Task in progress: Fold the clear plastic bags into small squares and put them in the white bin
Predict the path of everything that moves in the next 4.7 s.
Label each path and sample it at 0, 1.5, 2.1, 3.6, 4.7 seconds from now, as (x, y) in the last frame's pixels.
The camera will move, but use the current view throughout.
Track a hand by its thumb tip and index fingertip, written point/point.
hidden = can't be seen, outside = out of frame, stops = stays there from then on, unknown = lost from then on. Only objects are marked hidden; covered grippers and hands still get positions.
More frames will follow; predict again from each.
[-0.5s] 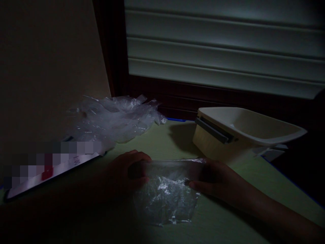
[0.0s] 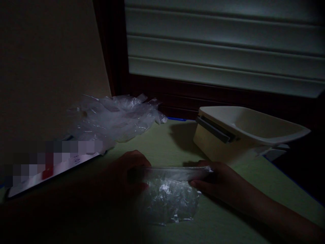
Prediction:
clear plastic bag: (169, 193) (164, 202) (165, 197) (166, 192) (169, 192)
left hand: (147, 184)/(145, 176) (140, 190)/(144, 204) (136, 232)/(153, 209) (149, 239)/(157, 218) unknown
right hand: (191, 183)/(197, 186) (183, 228)/(163, 197) (189, 242)/(172, 192) (175, 237)/(166, 187) (190, 204)/(185, 204)

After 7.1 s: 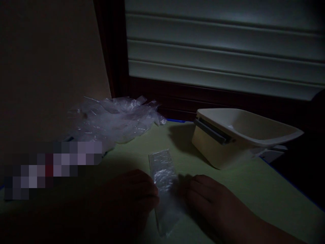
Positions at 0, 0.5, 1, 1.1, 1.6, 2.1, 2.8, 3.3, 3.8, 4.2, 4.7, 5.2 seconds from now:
clear plastic bag: (166, 190) (166, 187) (166, 186) (167, 184) (167, 175) (166, 177) (167, 175) (167, 175) (166, 172) (168, 173) (168, 172) (170, 177)
right hand: (186, 194)/(181, 205) (190, 201)/(181, 207) (184, 202)/(175, 203) (183, 200)/(173, 202) (180, 191)/(176, 200) (176, 190)/(169, 183) (180, 187)/(174, 187) (179, 188)/(171, 185) (180, 197)/(169, 190) (185, 194)/(172, 188) (182, 190)/(172, 184) (185, 184)/(177, 191)

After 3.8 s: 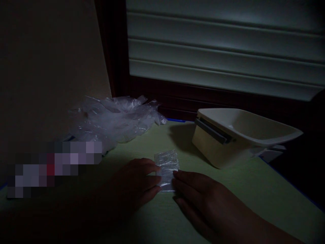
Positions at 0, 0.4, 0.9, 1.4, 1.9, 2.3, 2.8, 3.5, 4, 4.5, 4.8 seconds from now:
clear plastic bag: (167, 171) (169, 173) (169, 171) (171, 176) (169, 181) (171, 182) (173, 181) (164, 200) (162, 210) (163, 218) (164, 216)
left hand: (160, 185)/(160, 184) (158, 185)/(162, 182) (151, 183)/(166, 177) (154, 190)/(166, 179) (152, 186)/(156, 195) (153, 186)/(158, 191) (154, 180)/(154, 188) (153, 179)/(147, 191) (155, 188)/(148, 185) (163, 207)/(153, 191) (162, 212)/(152, 191)
right hand: (181, 196)/(169, 189) (185, 192)/(172, 187) (183, 189)/(173, 183) (186, 183)/(178, 190) (194, 202)/(173, 191) (184, 195)/(174, 200) (183, 188)/(178, 196) (179, 195)/(173, 199) (177, 198)/(174, 204) (172, 199)/(166, 204) (175, 197)/(172, 204)

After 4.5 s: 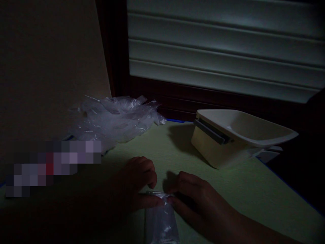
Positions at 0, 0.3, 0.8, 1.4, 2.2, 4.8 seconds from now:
clear plastic bag: (161, 218) (162, 216) (158, 210) (164, 196) (164, 188) (213, 136)
left hand: (162, 206)/(152, 191) (160, 211)/(151, 191) (162, 197)/(148, 193) (166, 210)/(148, 207) (158, 182)/(145, 192) (170, 176)/(178, 172)
right hand: (170, 199)/(165, 203) (174, 197)/(171, 204) (170, 197)/(166, 184) (173, 184)/(174, 194) (166, 197)/(170, 191) (214, 133)/(211, 130)

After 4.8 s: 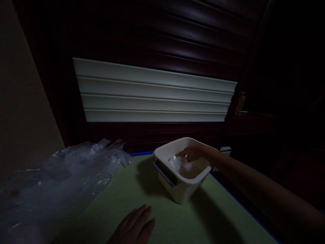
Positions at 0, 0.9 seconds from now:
left hand: (145, 233)/(154, 223) outside/(132, 221)
right hand: (180, 159)/(178, 156) (125, 173)/(124, 167)

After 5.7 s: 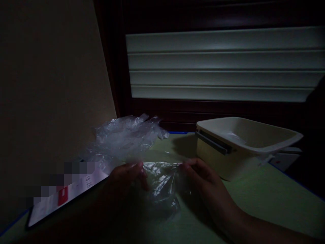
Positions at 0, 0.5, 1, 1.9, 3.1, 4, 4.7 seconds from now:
clear plastic bag: (162, 188) (163, 195) (163, 197) (161, 198) (164, 197) (164, 199) (167, 197)
right hand: (183, 163)/(185, 169) (187, 157)/(187, 164) (179, 162)/(178, 156) (164, 227)/(162, 183) (165, 201)/(160, 169) (169, 204)/(166, 170) outside/(180, 242)

